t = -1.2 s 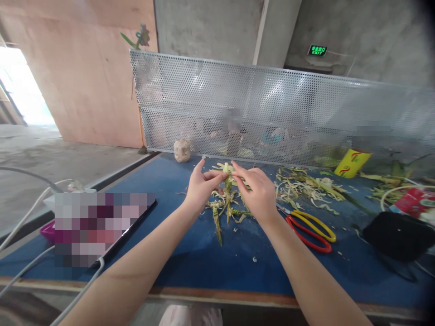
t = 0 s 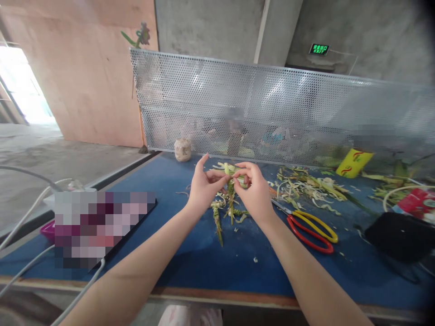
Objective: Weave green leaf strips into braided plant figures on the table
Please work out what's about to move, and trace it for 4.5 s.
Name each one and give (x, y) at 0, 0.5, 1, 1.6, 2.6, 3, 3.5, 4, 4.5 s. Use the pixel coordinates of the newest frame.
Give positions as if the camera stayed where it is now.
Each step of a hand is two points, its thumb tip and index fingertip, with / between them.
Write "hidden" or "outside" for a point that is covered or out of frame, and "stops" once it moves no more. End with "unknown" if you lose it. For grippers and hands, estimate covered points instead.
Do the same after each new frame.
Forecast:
left hand: (232, 178)/(208, 156) (232, 178)/(210, 148) (232, 176)/(209, 148) (233, 177)/(211, 148) (231, 175)/(207, 148) (232, 177)/(208, 148) (230, 176)/(205, 148) (232, 177)/(211, 147) (231, 177)/(212, 147)

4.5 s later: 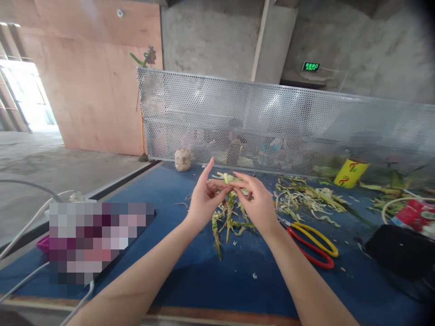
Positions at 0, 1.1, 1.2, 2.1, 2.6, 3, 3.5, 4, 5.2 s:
braided green leaf figure: (230, 198) (229, 197) (230, 197) (229, 203) (228, 204) (230, 204) (231, 208) (232, 211) (234, 212)
left hand: (231, 189)/(212, 159) (228, 186)/(209, 159) (229, 188)/(209, 159) (227, 192)/(214, 166) (228, 193)/(214, 170) (230, 193)/(219, 175) (229, 199)/(223, 177) (230, 203)/(228, 182) (234, 202)/(230, 182)
right hand: (238, 189)/(234, 174) (239, 189)/(237, 170) (238, 188)/(239, 169) (238, 193)/(235, 176) (238, 199)/(236, 183) (239, 200)/(238, 182) (237, 201)/(242, 188) (236, 203)/(244, 191) (239, 205)/(239, 193)

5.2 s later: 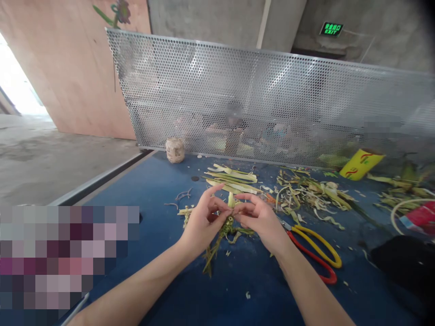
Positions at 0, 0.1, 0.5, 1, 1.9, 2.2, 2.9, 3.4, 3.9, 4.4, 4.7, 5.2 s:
right hand: (234, 216)/(235, 199) (233, 215)/(235, 199) (233, 216)/(233, 198) (232, 216)/(234, 201) (237, 214)/(230, 208) (239, 219)/(226, 214) (245, 211)/(242, 199) (239, 222)/(230, 201) (241, 225)/(226, 209) (240, 213)/(245, 187) (232, 222)/(242, 196) (228, 219)/(240, 232)

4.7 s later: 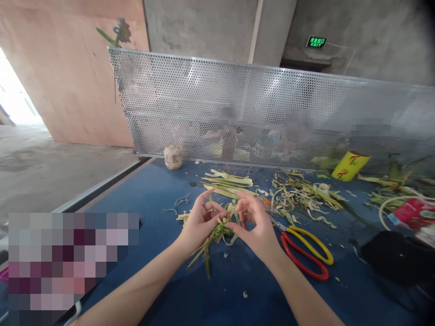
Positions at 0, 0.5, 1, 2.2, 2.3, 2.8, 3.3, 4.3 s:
braided green leaf figure: (220, 230) (224, 230) (224, 228) (229, 228) (229, 228) (231, 228) (243, 210) (232, 215)
left hand: (228, 212)/(216, 190) (223, 218)/(218, 190) (223, 213)/(215, 187) (230, 217)/(222, 193) (229, 219)/(223, 192) (231, 223)/(227, 194) (222, 207)/(215, 181) (230, 221)/(217, 184)
right hand: (229, 224)/(238, 199) (225, 221)/(237, 234) (230, 224)/(236, 233) (236, 225)/(239, 233) (237, 225)/(240, 233) (242, 221)/(247, 228) (257, 206)/(261, 218) (234, 223)/(232, 217)

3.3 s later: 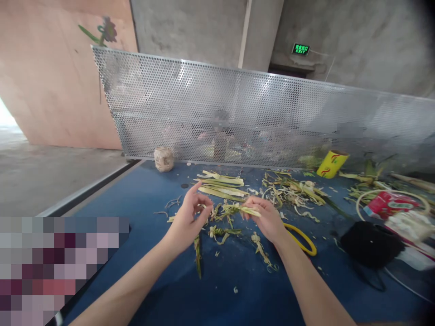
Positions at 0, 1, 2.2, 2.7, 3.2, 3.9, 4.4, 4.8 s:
braided green leaf figure: (232, 209) (221, 214) (226, 216) (226, 216) (224, 212) (221, 217) stops
left hand: (211, 207)/(204, 181) (219, 220)/(207, 185) (226, 227)/(216, 194) (225, 226)/(217, 191) (223, 220)/(211, 186) (221, 214)/(211, 188) (220, 214)/(213, 191) (221, 219)/(211, 190)
right hand: (245, 204)/(249, 216) (223, 221)/(222, 216) (227, 215)/(226, 216) (231, 216)/(228, 209) (227, 217)/(228, 216) (224, 219)/(226, 215) (226, 218)/(225, 217) (229, 217)/(225, 218)

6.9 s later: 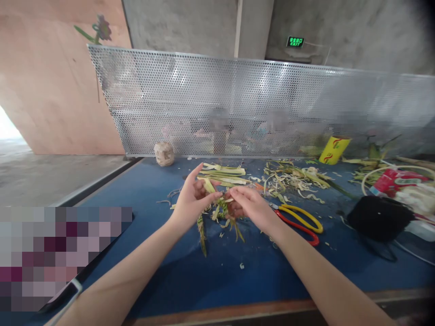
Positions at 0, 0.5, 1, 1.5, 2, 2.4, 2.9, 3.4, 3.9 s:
braided green leaf figure: (222, 205) (223, 208) (220, 211) (230, 211) (232, 208) (227, 202) (226, 202) (224, 206) (230, 211)
left hand: (222, 194)/(204, 165) (224, 198)/(210, 168) (224, 198)/(206, 169) (225, 204)/(215, 169) (221, 206)/(222, 171) (219, 201)/(229, 178) (216, 199)/(226, 175) (218, 201)/(217, 170) (222, 204)/(222, 172)
right hand: (228, 191)/(224, 198) (224, 202)/(228, 211) (226, 203)/(230, 213) (230, 196)/(237, 210) (232, 195)/(240, 210) (232, 194)/(233, 201) (235, 195)/(230, 194) (229, 203)/(220, 203) (232, 197)/(230, 199)

